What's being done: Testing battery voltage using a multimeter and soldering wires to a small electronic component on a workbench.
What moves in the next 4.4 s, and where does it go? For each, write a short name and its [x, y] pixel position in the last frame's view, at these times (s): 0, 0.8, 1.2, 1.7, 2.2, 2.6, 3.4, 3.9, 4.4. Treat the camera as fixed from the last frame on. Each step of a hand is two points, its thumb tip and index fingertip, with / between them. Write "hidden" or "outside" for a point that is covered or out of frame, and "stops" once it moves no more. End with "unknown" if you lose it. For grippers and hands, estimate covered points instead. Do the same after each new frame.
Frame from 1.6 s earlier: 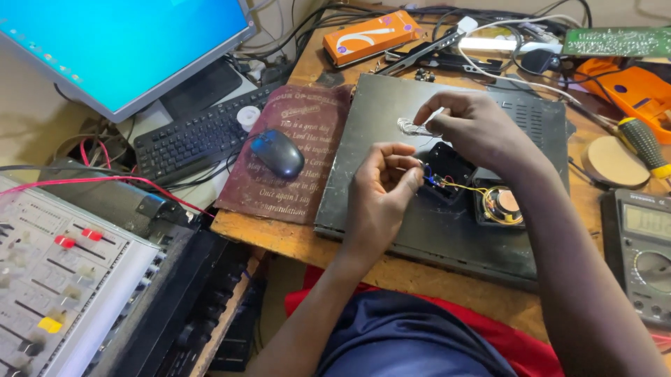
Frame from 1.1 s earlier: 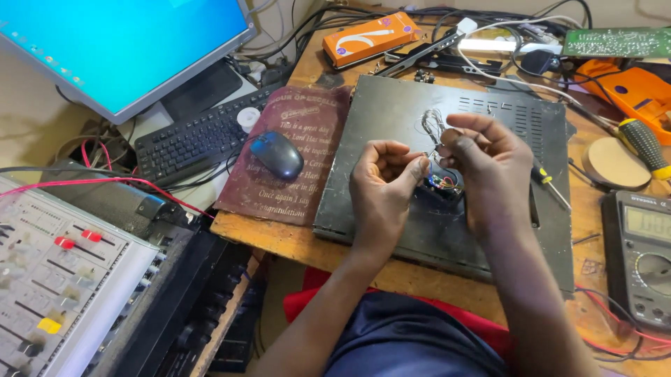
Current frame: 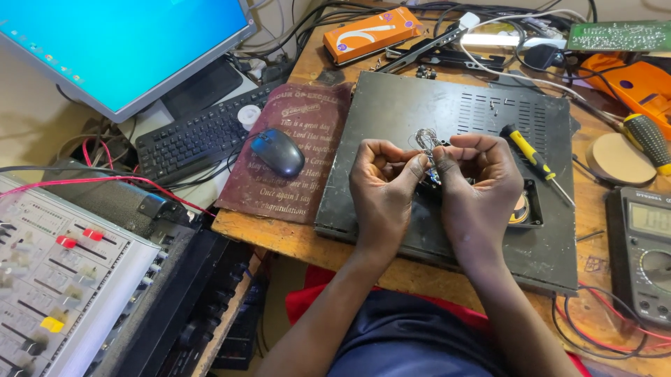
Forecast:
coiled bundle of solder wire: [427, 143] [422, 148] [427, 147] [452, 124] [452, 132] stops
black plastic battery case: [434, 182] [434, 182] [434, 182] [434, 182] [434, 182] [464, 164] [481, 141] [512, 164] [548, 176]
left hand: [427, 153]/[405, 154] [420, 155]/[399, 153] [423, 155]/[403, 153] [419, 166]/[419, 155] [458, 216]/[413, 140] [437, 201]/[424, 137] [431, 175]/[445, 155] [463, 186]/[469, 165] [463, 192]/[476, 176]
right hand: [436, 147]/[453, 140] [436, 154]/[442, 142] [438, 158]/[445, 136] [461, 120]/[458, 100] [483, 132]/[478, 119] [456, 141]/[448, 130] [497, 129]/[474, 119] [486, 209]/[511, 132] [510, 221]/[531, 141]

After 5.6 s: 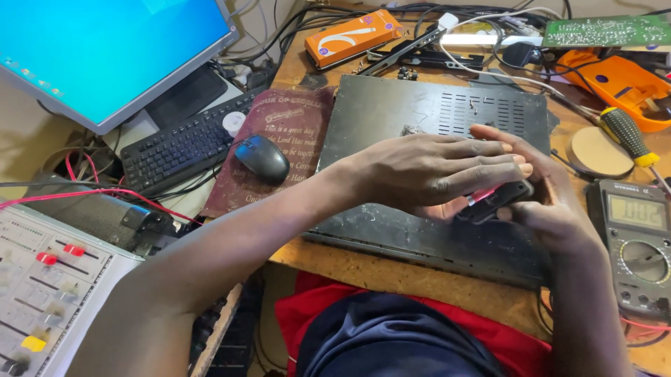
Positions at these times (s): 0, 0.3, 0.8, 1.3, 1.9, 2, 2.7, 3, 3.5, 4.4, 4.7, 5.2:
black plastic battery case: [495, 199] [495, 196] [490, 193] [483, 189] [482, 186] [481, 185] [430, 166] [418, 175] [411, 179] [417, 190] [416, 197] [418, 199]
left hand: [475, 193]/[519, 171] [466, 192]/[515, 169] [470, 206]/[513, 163] [459, 207]/[518, 139] [467, 200]/[495, 169] [468, 202]/[483, 176] [433, 196]/[431, 139] [428, 214]/[431, 133] [426, 211]/[408, 144] [428, 229]/[425, 154] [434, 210]/[432, 205] [435, 210]/[432, 207]
right hand: [500, 217]/[475, 129] [501, 216]/[476, 129] [494, 215]/[469, 132] [495, 215]/[484, 175] [496, 218]/[482, 143] [493, 218]/[483, 140] [480, 164]/[466, 122] [486, 205]/[477, 193] [473, 217]/[468, 199] [462, 211]/[459, 213] [455, 210]/[457, 211] [447, 207]/[451, 207]

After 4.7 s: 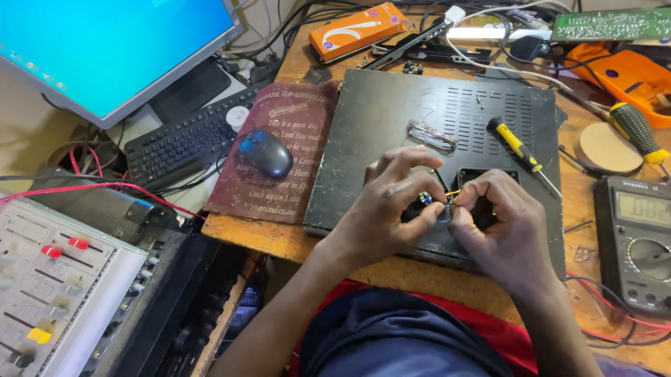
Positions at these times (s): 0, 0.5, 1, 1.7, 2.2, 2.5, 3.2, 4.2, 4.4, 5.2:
black plastic battery case: [421, 194] [424, 195] [428, 199] [458, 195] [463, 201] [467, 196] [467, 192] [436, 189] [437, 188] [430, 186]
blue soldering iron: hidden hidden hidden outside outside outside outside [584, 237] [580, 247] [560, 258]
left hand: [440, 207]/[438, 202] [441, 206]/[438, 204] [453, 205]/[449, 200] [483, 203]/[484, 200] [484, 203]/[479, 203] [487, 203]/[485, 199] [493, 195]/[488, 194] [453, 174]/[452, 175] [453, 177]/[448, 179] [449, 179]/[449, 175]
right hand: [461, 207]/[463, 208] [453, 204]/[458, 204] [489, 200]/[494, 188] outside outside outside outside [566, 221]/[588, 222] [562, 235]/[583, 232] [543, 245]/[564, 249]

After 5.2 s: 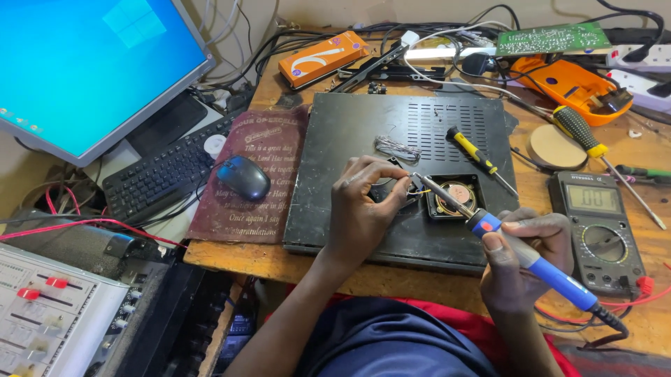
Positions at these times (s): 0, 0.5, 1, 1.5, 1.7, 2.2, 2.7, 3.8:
blue soldering iron: [507, 242] [501, 242] [498, 244] [518, 210] [483, 181] [461, 177] [463, 177] [467, 178]
right hand: [492, 232]/[511, 235] [486, 234]/[504, 237] [483, 237]/[501, 237] [500, 207]/[530, 200] [450, 185]/[479, 163] [425, 185]/[455, 158] [427, 185]/[460, 155] [433, 185]/[464, 158]

